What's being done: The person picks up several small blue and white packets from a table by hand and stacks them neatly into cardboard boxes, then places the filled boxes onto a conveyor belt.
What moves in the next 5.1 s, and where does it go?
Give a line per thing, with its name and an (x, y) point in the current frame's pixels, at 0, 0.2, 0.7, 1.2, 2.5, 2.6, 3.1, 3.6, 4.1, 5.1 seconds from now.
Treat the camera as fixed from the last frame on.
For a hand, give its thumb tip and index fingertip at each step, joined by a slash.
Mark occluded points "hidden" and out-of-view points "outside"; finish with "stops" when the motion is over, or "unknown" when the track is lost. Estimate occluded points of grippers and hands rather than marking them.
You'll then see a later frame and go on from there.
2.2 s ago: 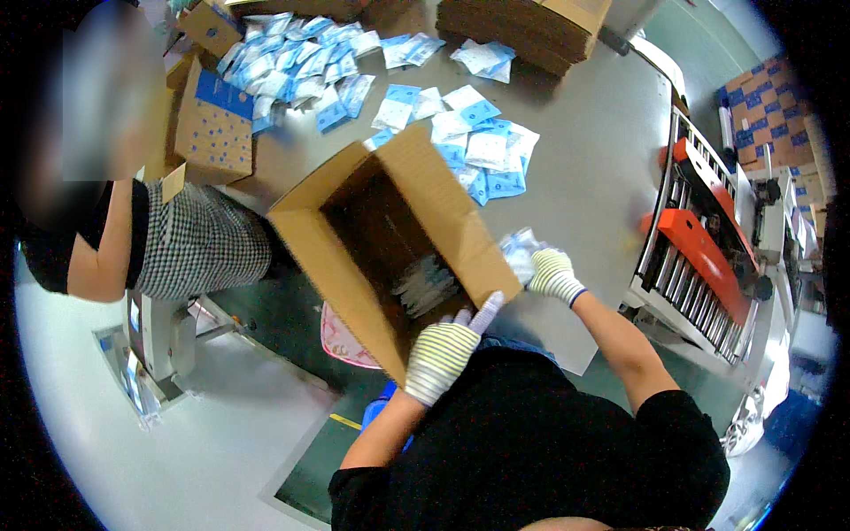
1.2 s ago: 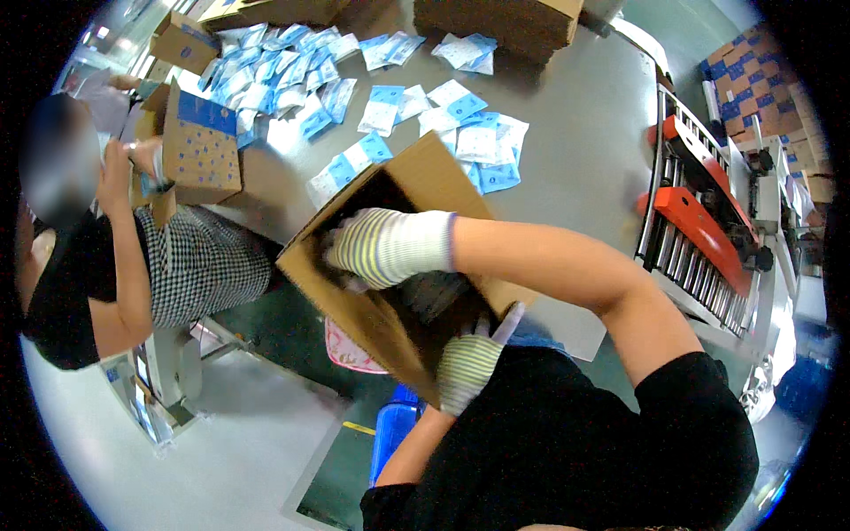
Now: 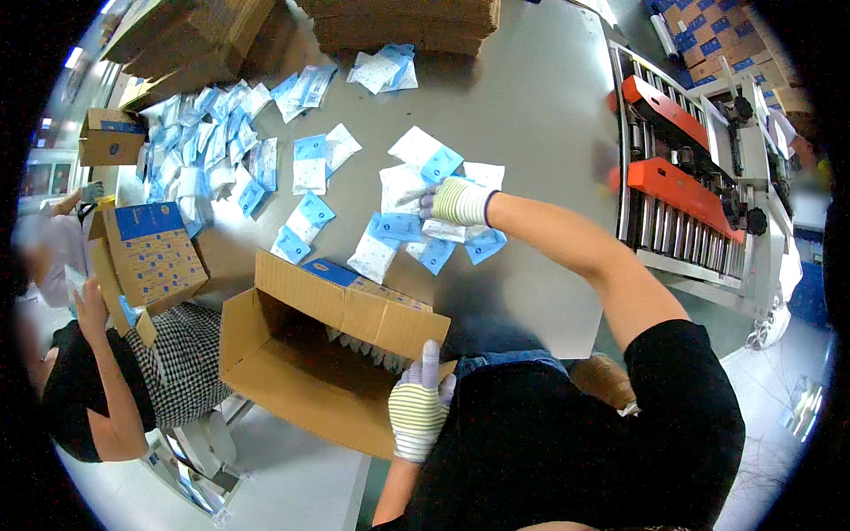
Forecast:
open cardboard box: (335, 348) (334, 353) (335, 353) (337, 352) (331, 346) (334, 348) (329, 349) (341, 353) (342, 358) (317, 358)
bunch of blue and white packets: (441, 215) (437, 216) (469, 238) (491, 208) (398, 177) (399, 182) (399, 246) (491, 252) (468, 249) (445, 314)
left hand: (449, 379)/(429, 343) (448, 381)/(425, 345) (447, 379)/(419, 343) (447, 378)/(419, 341) (457, 379)/(429, 339) (457, 380)/(431, 340) (451, 376)/(423, 337) (449, 377)/(420, 341) (447, 376)/(414, 337) (456, 347)/(418, 318)
right hand: (440, 213)/(435, 214) (444, 219)/(450, 206) (472, 268)/(483, 237) (483, 205)/(496, 211) (413, 195)/(410, 162) (414, 195)/(411, 161) (413, 262)/(414, 233) (495, 278)/(491, 244) (481, 277)/(482, 238) (464, 354)/(420, 308)

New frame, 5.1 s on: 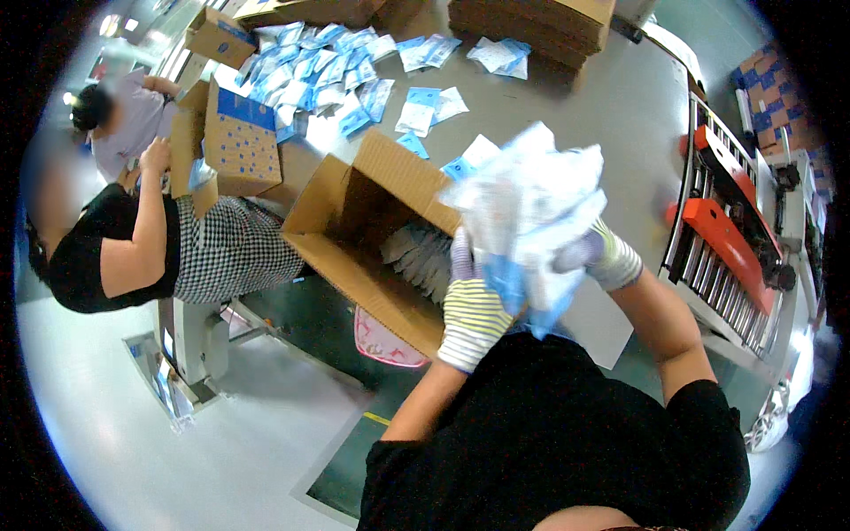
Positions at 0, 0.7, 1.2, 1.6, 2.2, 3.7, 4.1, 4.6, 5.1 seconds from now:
bunch of blue and white packets: (527, 223) (380, 236) hidden hidden hidden hidden hidden hidden hidden
bunch of blue and white packets: hidden hidden hidden (483, 211) (524, 165) (476, 145) (444, 192) (498, 199) (503, 200)
left hand: (518, 276)/(493, 238) (521, 274)/(508, 231) (508, 302)/(500, 267) (469, 326)/(456, 272) stops
right hand: (534, 265)/(505, 215) (370, 238)/(362, 220) (369, 261)/(353, 245) (482, 226)/(505, 206) (524, 170)/(540, 175) (478, 159)/(495, 137) (460, 197)/(445, 176) (503, 220)/(498, 190) (525, 202)/(518, 173)

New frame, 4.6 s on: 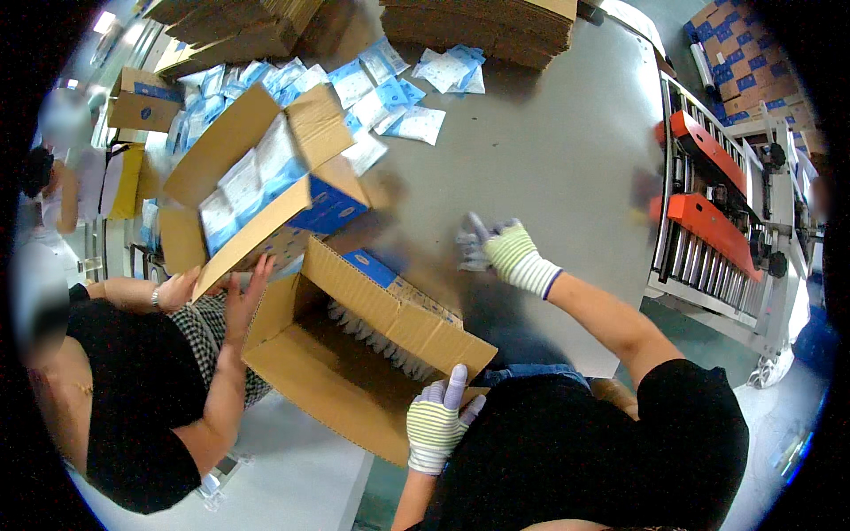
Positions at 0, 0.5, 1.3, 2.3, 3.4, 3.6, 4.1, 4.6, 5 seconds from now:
open cardboard box: (361, 345) (357, 348) (363, 345) (355, 333) (358, 336) (355, 331) (344, 322) (371, 307) (377, 301)
bunch of blue and white packets: (474, 244) (490, 291) (639, 149) (481, 189) (499, 303) (502, 316) (392, 322) (405, 342) (416, 341)
left hand: (480, 398)/(456, 363) (474, 399)/(452, 362) (481, 403)/(460, 369) (471, 384)/(454, 354) (467, 381)/(439, 344) (473, 381)/(455, 359) (476, 373)/(480, 361) (485, 379)/(490, 366) (490, 376)/(493, 362)
right hand: (483, 266)/(472, 234) (514, 286)/(504, 257) (629, 152)/(625, 132) (484, 201)/(479, 158) (525, 311)/(497, 286) (519, 326)/(501, 303) (436, 356)/(387, 340) (426, 349)/(415, 337) (398, 342)/(393, 331)

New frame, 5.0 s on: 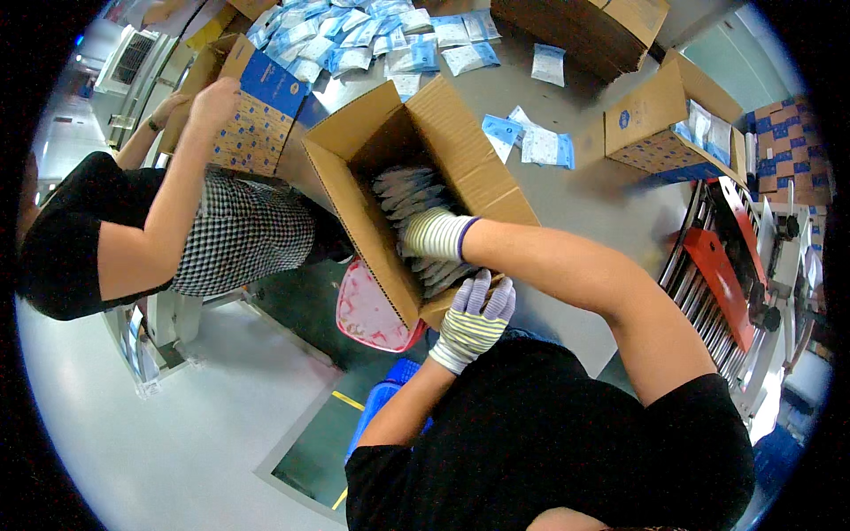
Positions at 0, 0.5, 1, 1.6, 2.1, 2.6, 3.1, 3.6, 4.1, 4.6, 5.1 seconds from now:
open cardboard box: (416, 199) (395, 207) (396, 223) (392, 226) (394, 226) (393, 225) (394, 221) (395, 221) (393, 214) (391, 223) (394, 214)
bunch of blue and white packets: hidden hidden (534, 151) (485, 171) (504, 240) (493, 220) (506, 185) (503, 150) (490, 142) (514, 117) (531, 120)
left hand: (499, 310)/(507, 293) (485, 314)/(465, 273) (487, 322)/(463, 284) (483, 322)/(461, 292) (482, 320)/(459, 289) (481, 320)/(460, 287) (484, 318)/(461, 284) (486, 316)/(464, 283) (483, 307)/(463, 280) (477, 315)/(458, 289) (481, 304)/(464, 278)
right hand: (415, 256)/(412, 247) (413, 258)/(396, 235) (544, 162)/(539, 147) (498, 186)/(491, 164) (514, 243)/(508, 233) (505, 215)/(499, 200) (510, 198)/(521, 187) (511, 185)/(522, 159) (493, 161)/(511, 144) (522, 131)/(530, 124) (528, 138)/(545, 122)

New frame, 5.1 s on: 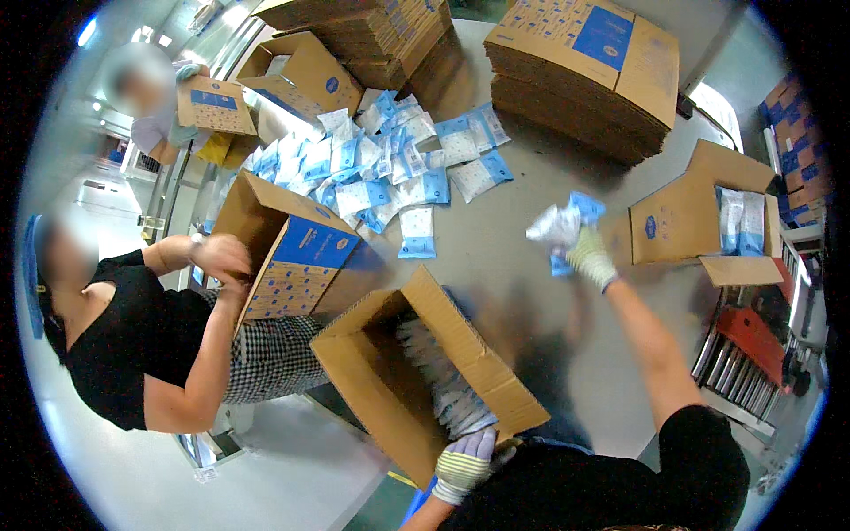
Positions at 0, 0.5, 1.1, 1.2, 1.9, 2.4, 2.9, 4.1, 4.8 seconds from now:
open cardboard box: (425, 374) (431, 365) (433, 359) (430, 361) (437, 360) (392, 369) (380, 366) (380, 340) (379, 343)
bunch of blue and white packets: (558, 232) (582, 336) (595, 337) (482, 381) (435, 359) hidden hidden hidden hidden
bunch of blue and white packets: hidden hidden hidden hidden hidden hidden (399, 165) (558, 320) (523, 398)
left hand: (506, 449)/(490, 431) (510, 438)/(493, 421) (519, 431)/(499, 413) (523, 431)/(501, 413) (525, 440)/(501, 431) (477, 429)/(456, 435) (440, 440)/(435, 419) (452, 415)/(426, 406) (450, 414)/(424, 404)
right hand: (556, 256)/(572, 230) (597, 348)/(589, 311) (576, 377)/(568, 336) (502, 415)/(490, 375) (446, 389)/(437, 360) (398, 212)/(397, 178) (383, 206)/(377, 180) (539, 352)/(546, 329) (524, 397)/(529, 389)

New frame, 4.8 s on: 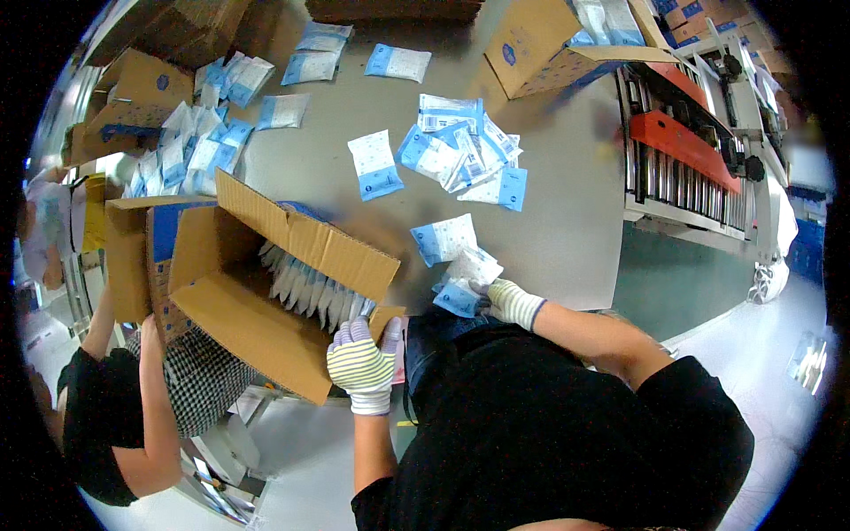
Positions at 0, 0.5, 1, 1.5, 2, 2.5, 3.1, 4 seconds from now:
open cardboard box: (284, 283) (280, 288) (282, 285) (281, 284) (285, 277) (279, 284) (278, 282) (319, 263)
bunch of blue and white packets: (467, 279) (462, 232) (485, 207) (474, 224) (508, 206) (507, 234) (468, 138) (412, 110)
left hand: (394, 320)/(362, 324) (392, 322)/(358, 324) (394, 320)/(361, 324) (394, 323)/(357, 325) (398, 318)/(363, 319) (393, 318)/(356, 317) (396, 319)/(362, 321) (439, 310)/(416, 313)
right hand: (467, 277)/(470, 268) (466, 253)/(479, 225) (492, 221)/(503, 198) (478, 229)/(488, 203) (506, 196)/(504, 195) (528, 244)/(510, 226) (468, 155)/(473, 136) (414, 155)/(390, 133)

